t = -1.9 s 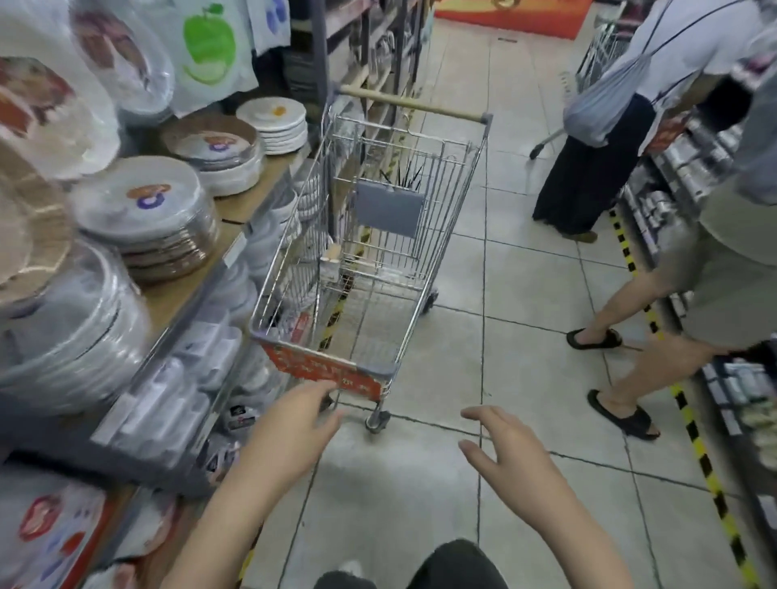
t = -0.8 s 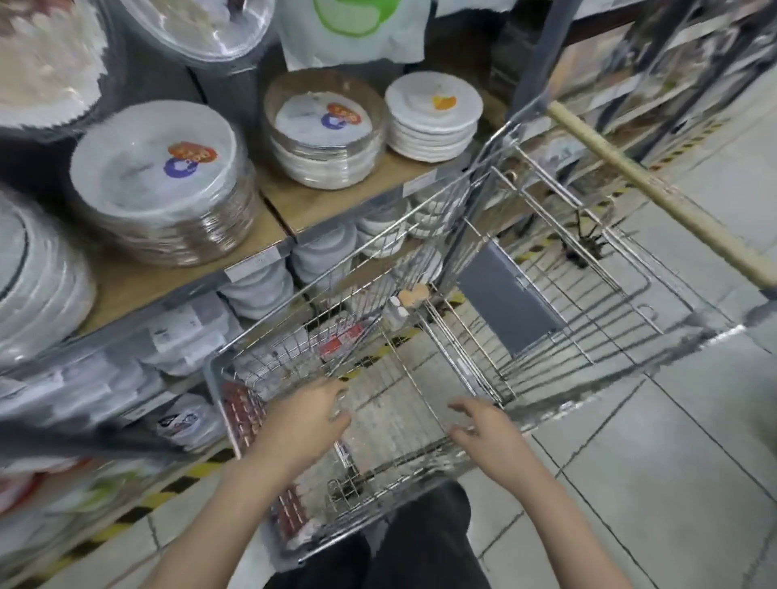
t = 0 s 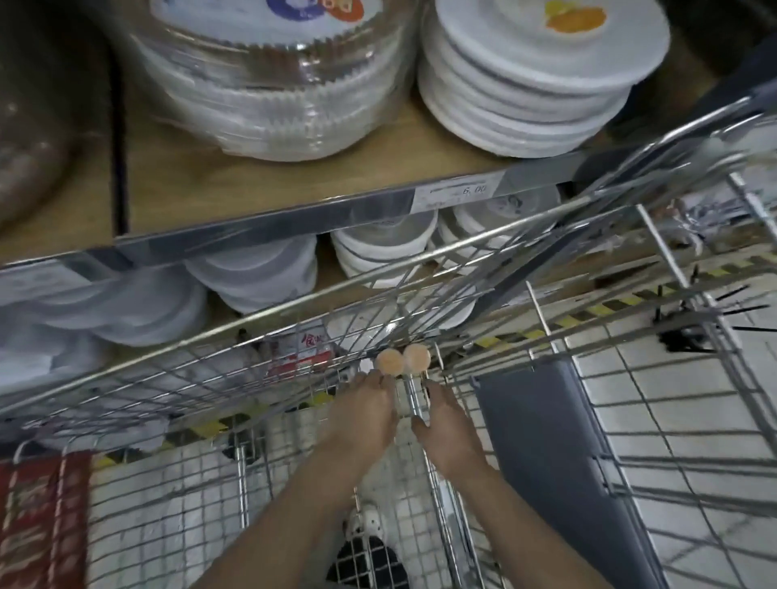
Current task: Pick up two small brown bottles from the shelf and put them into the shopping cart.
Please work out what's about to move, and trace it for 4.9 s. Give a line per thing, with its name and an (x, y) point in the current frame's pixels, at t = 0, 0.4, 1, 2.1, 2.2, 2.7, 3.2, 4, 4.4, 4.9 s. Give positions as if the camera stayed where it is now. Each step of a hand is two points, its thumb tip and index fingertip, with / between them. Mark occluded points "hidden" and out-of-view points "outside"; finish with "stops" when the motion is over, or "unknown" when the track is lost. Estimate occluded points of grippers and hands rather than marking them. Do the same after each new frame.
small round brown toothpick bottle: (390, 363) hidden hidden outside outside hidden hidden hidden hidden hidden
small round brown toothpick bottle: (416, 359) hidden hidden (219, 567) outside hidden hidden hidden hidden hidden
left hand: (391, 399)/(392, 368) (388, 383)/(398, 343) (379, 409)/(392, 359) outside unknown
right hand: (416, 411)/(422, 377) (416, 383)/(414, 340) (425, 416)/(417, 383) outside/(214, 538) outside unknown

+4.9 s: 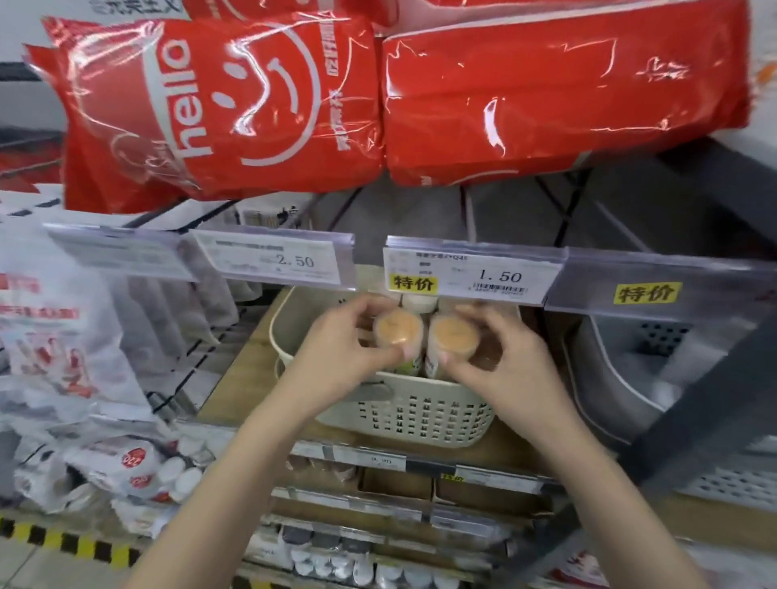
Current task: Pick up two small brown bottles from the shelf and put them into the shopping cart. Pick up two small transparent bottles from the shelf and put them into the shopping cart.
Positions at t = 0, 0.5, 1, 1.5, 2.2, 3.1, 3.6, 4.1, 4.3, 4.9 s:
small round brown toothpick bottle: (398, 338) (408, 354) (412, 356) hidden hidden hidden hidden hidden hidden hidden
small round brown toothpick bottle: (452, 344) (455, 359) (454, 362) hidden hidden hidden hidden hidden hidden hidden
left hand: (407, 352)/(401, 309) (413, 367)/(414, 340) (405, 349)/(414, 325) outside outside outside outside outside outside outside
right hand: (439, 358)/(446, 316) (438, 363)/(439, 335) (470, 370)/(472, 343) outside unknown

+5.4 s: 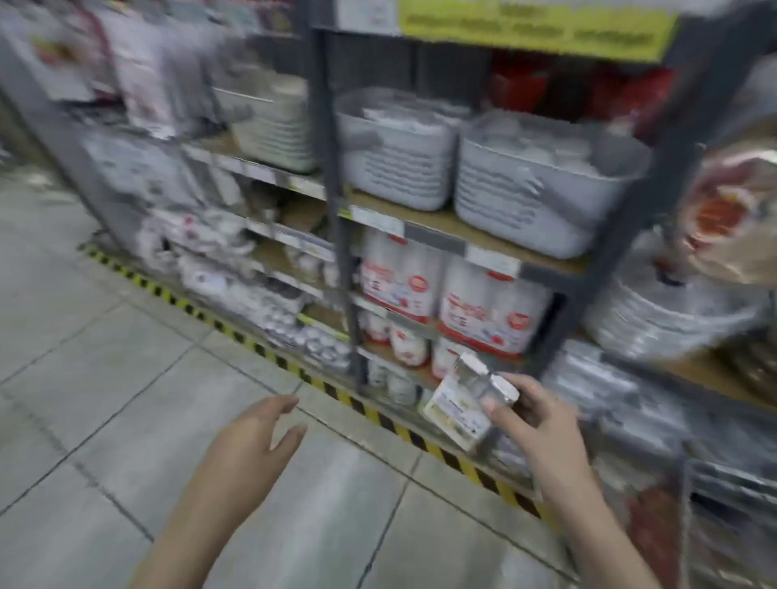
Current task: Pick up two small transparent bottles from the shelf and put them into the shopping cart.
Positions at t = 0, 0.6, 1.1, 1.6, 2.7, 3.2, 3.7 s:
twin pack of transparent bottles with white caps: (470, 401) (282, 223) (229, 124) (219, 59) (229, 88) (224, 83) (233, 92)
left hand: (303, 414)/(300, 386) (189, 211)/(189, 196) (160, 150)/(161, 140) (202, 81)/(215, 78) (211, 87)/(224, 87) (204, 64)/(229, 80) (223, 79)/(234, 82)
right hand: (480, 405)/(484, 383) (282, 216)/(286, 204) (229, 110)/(232, 98) (215, 59)/(227, 46) (226, 89)/(230, 78) (225, 84)/(231, 76) (246, 91)/(246, 96)

